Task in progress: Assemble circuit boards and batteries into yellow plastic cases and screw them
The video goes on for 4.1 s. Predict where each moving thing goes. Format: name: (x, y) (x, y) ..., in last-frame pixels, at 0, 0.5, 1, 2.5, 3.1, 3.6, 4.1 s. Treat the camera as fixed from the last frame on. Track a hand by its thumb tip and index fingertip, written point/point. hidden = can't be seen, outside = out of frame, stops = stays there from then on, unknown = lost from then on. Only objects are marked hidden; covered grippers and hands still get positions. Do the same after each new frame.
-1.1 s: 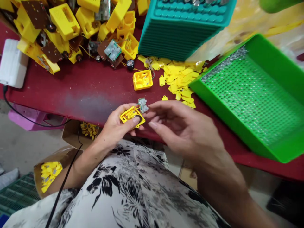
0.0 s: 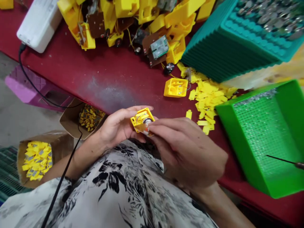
yellow plastic case: (143, 120) (149, 128) (156, 128) (152, 125) (169, 121) (213, 126) (240, 128)
small circuit board with grey button pad: (143, 129) (149, 144) (154, 137) (152, 126) (169, 121) (213, 127) (240, 128)
left hand: (142, 114)/(153, 110) (156, 133)/(158, 118) (159, 130)/(165, 119) (159, 126)/(157, 111) (175, 123)/(174, 108) (232, 130)/(217, 112) (270, 133)/(239, 112)
right hand: (152, 132)/(141, 134) (167, 151)/(145, 145) (169, 140)/(151, 135) (168, 123)/(161, 112) (196, 135)/(203, 124) unknown

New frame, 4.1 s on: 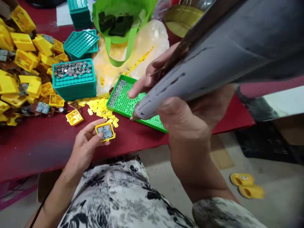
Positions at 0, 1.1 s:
yellow plastic case: (105, 132) (116, 133)
small circuit board with grey button pad: (105, 132) (116, 133)
left hand: (107, 131)/(106, 121) (119, 133)/(115, 123)
right hand: (157, 77)/(142, 83) (185, 98)/(180, 92)

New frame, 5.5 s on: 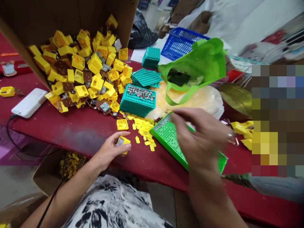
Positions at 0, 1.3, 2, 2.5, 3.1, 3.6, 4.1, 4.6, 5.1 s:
yellow plastic case: (123, 145) (109, 133) (112, 134) (112, 134) (114, 137) (112, 132) (113, 133) (114, 135) (110, 137)
left hand: (135, 145)/(129, 134) (109, 129)/(112, 125) (113, 133)/(113, 126) (112, 131)/(114, 127) (111, 134)/(117, 129) (110, 129)/(113, 125) (110, 131)/(114, 126) (114, 134)/(118, 127) (113, 133)/(114, 130)
right hand: (175, 121)/(174, 115) (141, 97)/(140, 100) (115, 130)/(112, 134) (117, 132)/(118, 131) (122, 125)/(127, 126) (145, 96)/(142, 98) (122, 123)/(122, 124) (117, 133)/(119, 133) (128, 130)/(130, 130)

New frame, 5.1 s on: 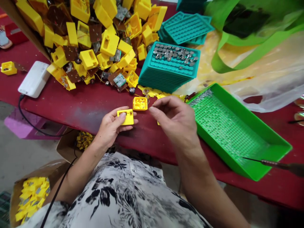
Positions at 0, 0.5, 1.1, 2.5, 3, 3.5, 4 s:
yellow plastic case: (125, 117) (133, 121) (132, 122) (135, 121) (135, 121) (136, 123) (135, 124)
small yellow battery cover: hidden hidden hidden (154, 115) (155, 116) (138, 122) (135, 122)
left hand: (130, 113)/(130, 109) (139, 118)/(137, 111) (137, 119)/(133, 110) (140, 122)/(136, 112) (140, 123)/(134, 112) (140, 127)/(138, 113) (138, 125)/(139, 116)
right hand: (149, 108)/(152, 109) (144, 118)/(143, 120) (169, 110)/(164, 112) (157, 116)/(155, 119) (155, 116)/(155, 119) (142, 120)/(138, 120) (140, 121)/(138, 121)

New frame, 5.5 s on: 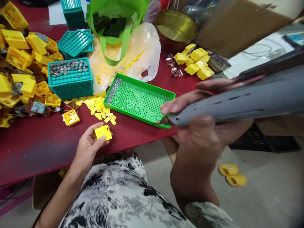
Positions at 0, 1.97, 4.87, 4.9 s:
yellow plastic case: (104, 133) (108, 135) (119, 154) (119, 153)
grey electric screwdriver: (242, 101) (195, 97) (155, 156) (153, 156)
left hand: (109, 136)/(103, 124) (111, 130)/(110, 127) (120, 148)/(127, 149) (120, 149)/(126, 150)
right hand: (195, 109)/(197, 79) (174, 96)/(171, 82) (134, 221)/(114, 175) unknown

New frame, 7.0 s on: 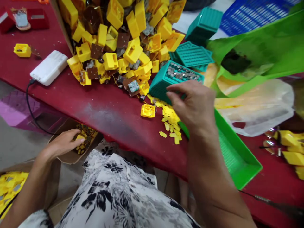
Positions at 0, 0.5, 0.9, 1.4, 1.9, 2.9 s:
yellow plastic case: (148, 111) (142, 113) (123, 118) (117, 111) (108, 110) (100, 111)
small brown wired circuit board: hidden hidden (134, 115) (132, 111) (122, 108) (115, 109)
left hand: (86, 139)/(85, 135) (132, 114)/(130, 112) (129, 113)/(127, 111) (121, 105)/(121, 105) (111, 103)/(111, 103) (102, 105)/(103, 104)
right hand: (166, 93)/(163, 90) (138, 118)/(140, 106) (142, 109)/(136, 107) (140, 102)/(138, 98) (140, 103)/(134, 96) (127, 105)/(125, 106)

